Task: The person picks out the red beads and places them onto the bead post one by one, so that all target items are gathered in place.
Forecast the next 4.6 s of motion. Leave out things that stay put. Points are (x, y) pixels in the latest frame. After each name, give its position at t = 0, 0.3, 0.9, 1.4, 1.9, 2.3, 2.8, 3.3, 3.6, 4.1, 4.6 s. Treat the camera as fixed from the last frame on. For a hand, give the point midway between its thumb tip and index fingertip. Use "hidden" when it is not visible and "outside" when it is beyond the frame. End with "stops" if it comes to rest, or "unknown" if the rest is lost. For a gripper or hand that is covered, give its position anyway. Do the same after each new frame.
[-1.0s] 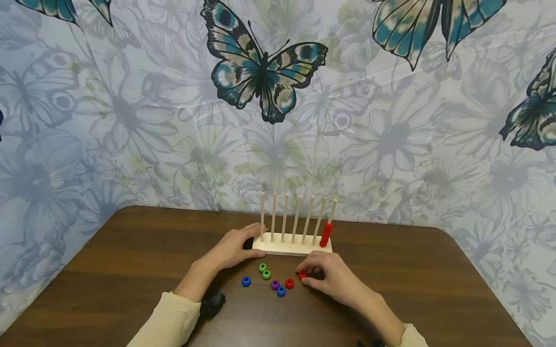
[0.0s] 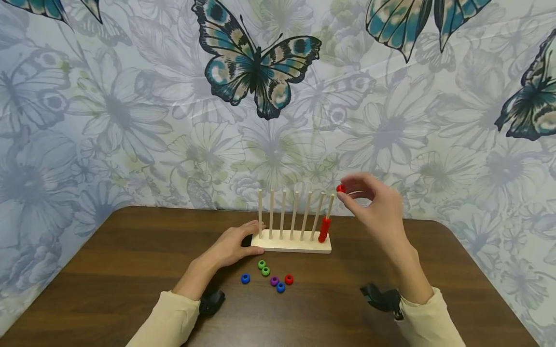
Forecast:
red bead: (341, 189) (335, 192) (327, 216) stops
red bead: (288, 280) (288, 280) (288, 280) (288, 280) (288, 280) (288, 280) (290, 284) (307, 254) (323, 220) (335, 192) (330, 198)
right hand: (332, 189) (327, 192) (334, 194) (343, 212) (315, 238) (289, 267) (280, 288) (297, 257) (313, 224) (326, 193) (322, 198)

